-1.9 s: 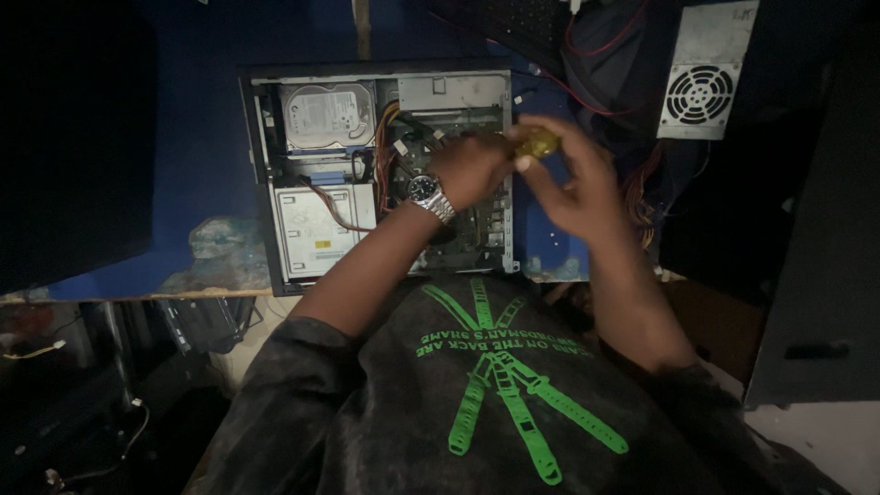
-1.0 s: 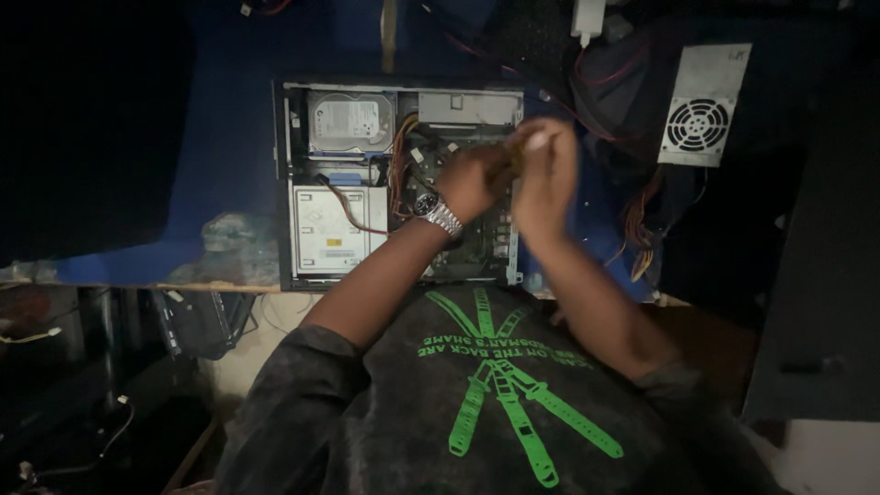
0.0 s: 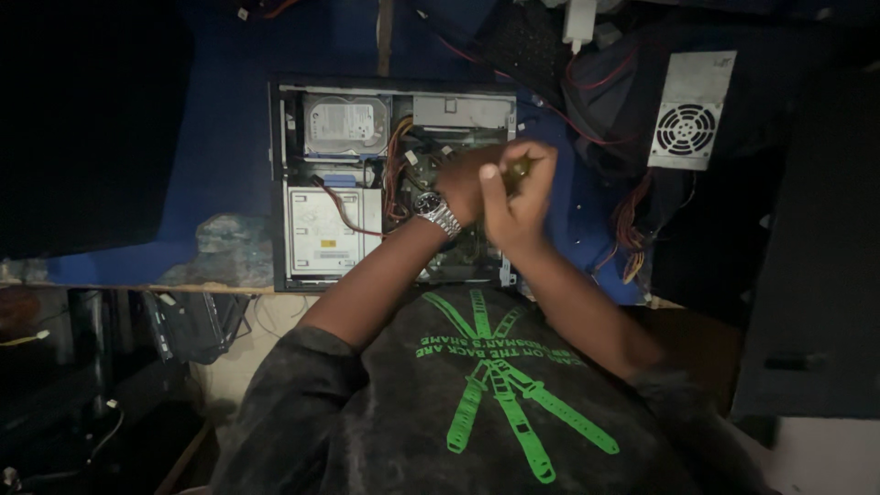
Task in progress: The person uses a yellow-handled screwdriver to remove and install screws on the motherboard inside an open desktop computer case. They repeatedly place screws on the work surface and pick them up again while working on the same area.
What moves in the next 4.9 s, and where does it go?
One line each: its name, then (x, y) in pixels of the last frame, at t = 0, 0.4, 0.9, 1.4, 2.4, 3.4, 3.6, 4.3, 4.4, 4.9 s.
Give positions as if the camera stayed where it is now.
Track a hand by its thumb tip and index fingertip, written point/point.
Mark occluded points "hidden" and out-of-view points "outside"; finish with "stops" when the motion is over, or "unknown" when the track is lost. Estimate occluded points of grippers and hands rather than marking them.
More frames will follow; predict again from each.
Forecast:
yellow-handled screwdriver: (516, 173) (526, 167) (519, 166) (518, 160) (386, 257) (332, 293) (313, 289) (333, 202) (341, 202) (335, 207)
left hand: (511, 186)/(503, 186) (512, 178)/(505, 182) (511, 184)/(504, 186) (506, 178)/(520, 155) (428, 250)/(427, 240) (373, 292)/(366, 283) (353, 287)/(348, 277) (371, 198)/(369, 192) (375, 194)/(377, 188) (360, 194)/(367, 190)
right hand: (495, 167)/(505, 167) (504, 158)/(520, 159) (494, 154)/(501, 162) (542, 135)/(514, 154) (521, 220)/(494, 226) (557, 266)/(560, 268) (549, 260)/(558, 262) (532, 263)/(540, 254) (527, 245)/(536, 237) (436, 177)/(458, 133)

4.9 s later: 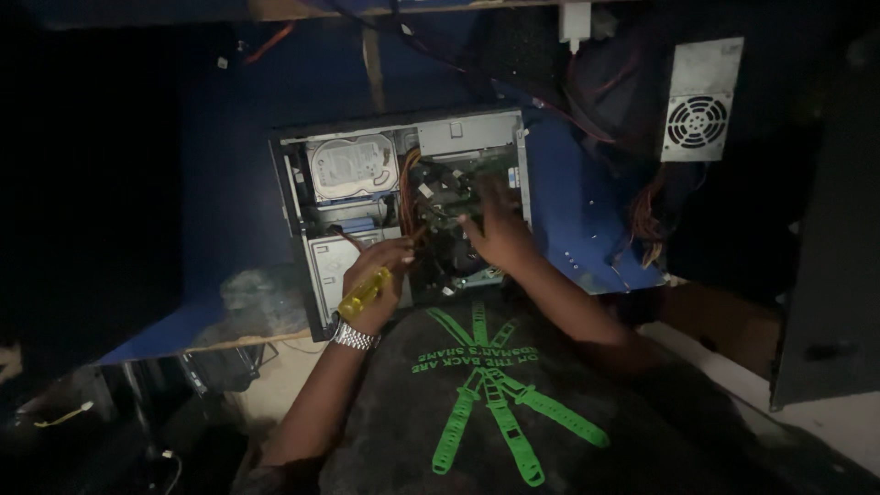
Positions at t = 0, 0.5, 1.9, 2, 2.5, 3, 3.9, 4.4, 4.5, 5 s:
yellow-handled screwdriver: (381, 276) (363, 272) (352, 334) (354, 336) (395, 276) (396, 250) (457, 219) (465, 211) (471, 212) (477, 210)
left hand: (401, 259)/(408, 254) (397, 248)/(398, 241) (384, 311)/(381, 308) (386, 312)/(384, 310) (414, 261)/(422, 254) (417, 241)/(423, 235) (469, 216)/(458, 195) (459, 214)/(462, 188) (470, 214)/(470, 186) (480, 221)/(482, 188)
right hand: (462, 217)/(478, 172) (449, 240)/(459, 192) (431, 240)/(444, 210) (433, 246)/(443, 217) (439, 243)/(447, 209) (431, 240)/(447, 208) (470, 185)/(467, 190) (467, 185)/(478, 202) (472, 182)/(494, 203) (502, 178)/(499, 159)

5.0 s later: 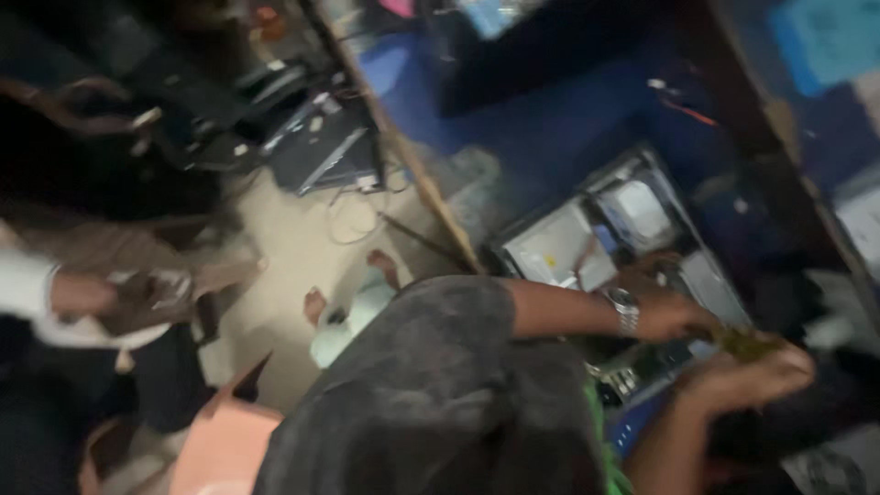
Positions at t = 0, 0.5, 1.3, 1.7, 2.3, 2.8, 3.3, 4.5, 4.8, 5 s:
yellow-handled screwdriver: (732, 340) (703, 320) (657, 289) (661, 279) (693, 309) (697, 327) (700, 325) hidden hidden hidden
left hand: (718, 346)/(763, 336) (662, 343)/(682, 328) (643, 289)/(654, 280) (654, 293)/(668, 278) (666, 317)/(670, 313) (671, 313)/(678, 309) (670, 312)/(686, 305) (687, 323)/(691, 315) (686, 328)/(702, 318) (682, 329)/(695, 321)
right hand: (813, 350)/(796, 338) (703, 315)/(661, 328) (696, 299)/(690, 309) (690, 276)/(670, 283) (752, 303)/(717, 312) (788, 327)/(737, 338) (779, 321)/(740, 327) (777, 324)/(747, 360) (778, 336)/(753, 373) (777, 339)/(753, 376)

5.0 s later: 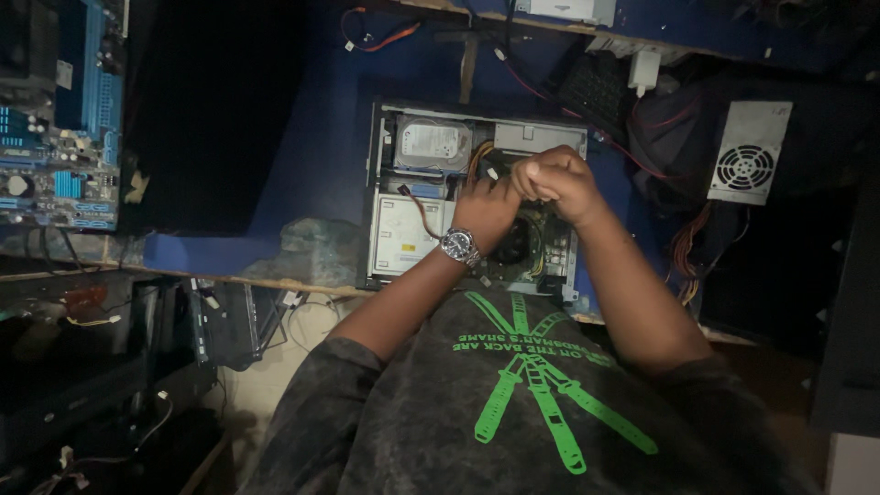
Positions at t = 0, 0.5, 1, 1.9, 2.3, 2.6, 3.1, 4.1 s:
yellow-handled screwdriver: hidden hidden hidden (521, 179) (527, 179) hidden hidden (470, 182)
left hand: (515, 195)/(516, 181) (513, 198)/(514, 188) (513, 197)/(514, 186) (520, 198)/(526, 169) (525, 191)/(526, 167) (520, 187)/(520, 172) (485, 195)/(483, 165) (461, 195)/(465, 193)
right hand: (528, 162)/(555, 195) (527, 160)/(553, 195) (525, 161)/(552, 196) (519, 179)/(539, 163) (516, 181)/(527, 164) (530, 190)/(528, 170) (484, 194)/(503, 173) (471, 191)/(493, 176)

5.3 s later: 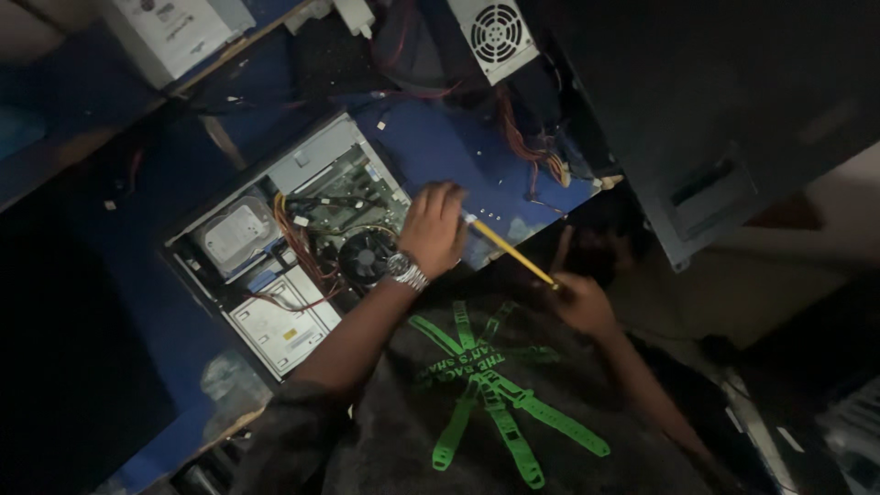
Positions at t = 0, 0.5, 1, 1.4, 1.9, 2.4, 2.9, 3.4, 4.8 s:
yellow-handled screwdriver: (520, 257) (563, 246) (556, 236) (504, 240) (481, 260) (454, 280) (446, 287) (394, 270) (366, 177)
small metal screw: hidden hidden (491, 191) (408, 193) (381, 233) (348, 249) (373, 218) (379, 202) hidden
left hand: (464, 227)/(466, 190) (490, 210)/(492, 194) (499, 193)/(499, 184) (399, 200)/(400, 187) (370, 237)/(375, 224) (339, 249)/(344, 238) (356, 206)/(364, 206) (365, 189)/(376, 189) (368, 192)/(376, 182)
right hand: (539, 290)/(536, 287) (583, 282)/(584, 279) (575, 270)/(572, 272) (533, 273)/(553, 286) (512, 291)/(532, 295) (501, 309)/(502, 285) (489, 329)/(488, 313) (423, 316)/(421, 292) (333, 199)/(330, 176)

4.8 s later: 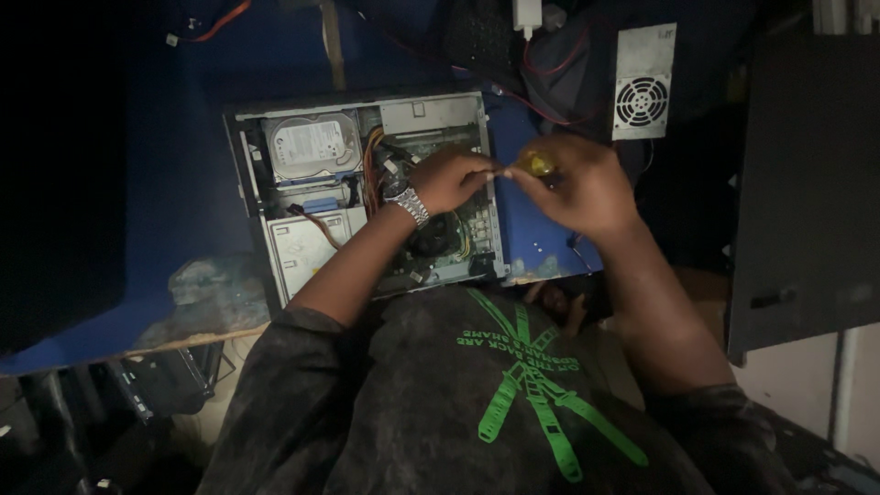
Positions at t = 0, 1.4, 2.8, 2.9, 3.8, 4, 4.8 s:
yellow-handled screwdriver: (523, 169) (516, 167) (538, 180) (533, 171) (523, 180) (525, 182) (558, 290)
left hand: (490, 180)/(500, 174) (488, 177)/(493, 177) (527, 188)/(531, 162) (528, 180)/(529, 157) (522, 185)/(531, 133) (517, 188)/(538, 141) (561, 294)/(576, 280)
right hand: (514, 176)/(525, 155) (503, 174)/(515, 154) (535, 176)/(562, 181) (522, 178)/(552, 176) (541, 197)/(541, 164) (554, 205)/(535, 175) (571, 330)/(576, 323)

